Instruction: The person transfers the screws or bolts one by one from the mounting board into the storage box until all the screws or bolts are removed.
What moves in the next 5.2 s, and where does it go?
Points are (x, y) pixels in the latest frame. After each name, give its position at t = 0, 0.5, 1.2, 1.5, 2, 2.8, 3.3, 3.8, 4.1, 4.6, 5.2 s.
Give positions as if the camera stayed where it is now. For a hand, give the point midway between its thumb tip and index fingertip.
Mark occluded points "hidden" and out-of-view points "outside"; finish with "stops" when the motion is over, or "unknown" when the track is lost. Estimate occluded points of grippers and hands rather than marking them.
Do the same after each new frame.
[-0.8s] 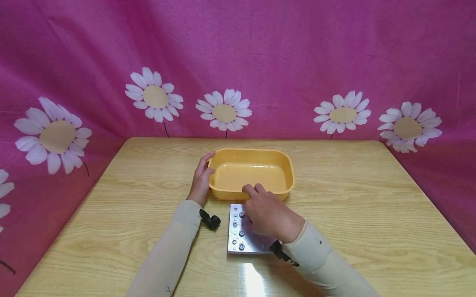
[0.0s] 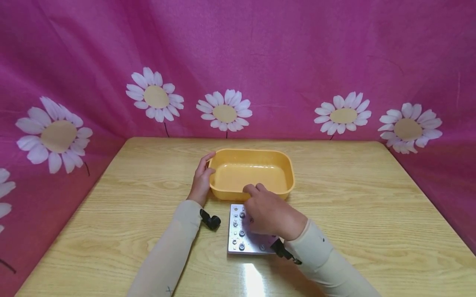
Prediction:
large silver bolt: hidden hidden (246, 207) (245, 190) (249, 168) (255, 172) stops
right hand: (254, 220) (254, 217) (250, 200) (250, 187) (254, 169) (257, 171) (259, 168) (252, 183) (238, 206) (239, 214) (240, 223)

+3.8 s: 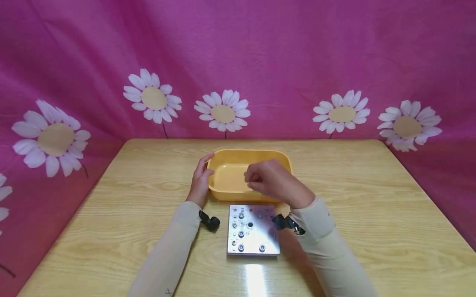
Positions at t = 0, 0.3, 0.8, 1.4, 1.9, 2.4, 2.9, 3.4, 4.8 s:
small silver screw: (234, 225) (234, 225) hidden hidden hidden hidden hidden hidden (236, 190)
right hand: (250, 183) (237, 206) (237, 215) (238, 223) (240, 224) (240, 226) (237, 225) (237, 223) (239, 190)

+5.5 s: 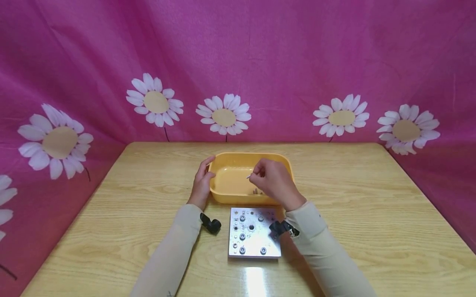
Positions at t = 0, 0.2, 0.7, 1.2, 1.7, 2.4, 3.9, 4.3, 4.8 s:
right hand: (256, 175) (257, 174) (259, 174) (261, 174) (258, 172) (253, 176) (240, 235) (240, 240) (240, 240)

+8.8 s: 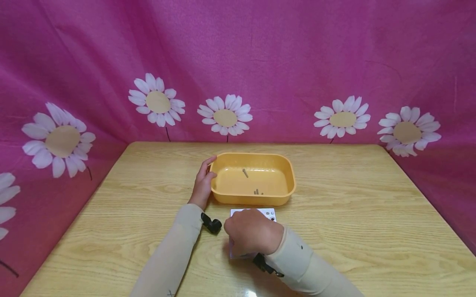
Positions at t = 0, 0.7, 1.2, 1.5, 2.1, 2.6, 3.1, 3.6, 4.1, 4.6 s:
small silver screw: hidden hidden hidden hidden hidden hidden (236, 211) (237, 197) (247, 186) (248, 181)
right hand: (240, 242) (241, 240) (242, 238) (240, 237) (239, 233) (237, 223) (239, 211) (239, 199) (245, 187) (249, 181)

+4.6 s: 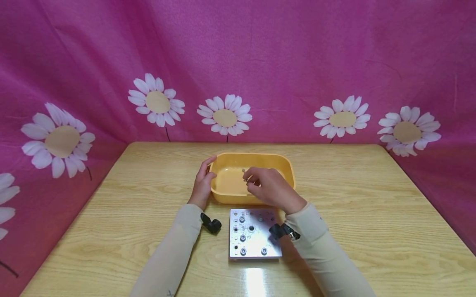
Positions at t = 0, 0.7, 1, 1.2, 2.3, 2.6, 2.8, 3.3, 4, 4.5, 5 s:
right hand: (248, 181) (254, 172) (254, 172) (254, 172) (253, 184) (256, 198) (260, 207) (268, 219) (278, 233) stops

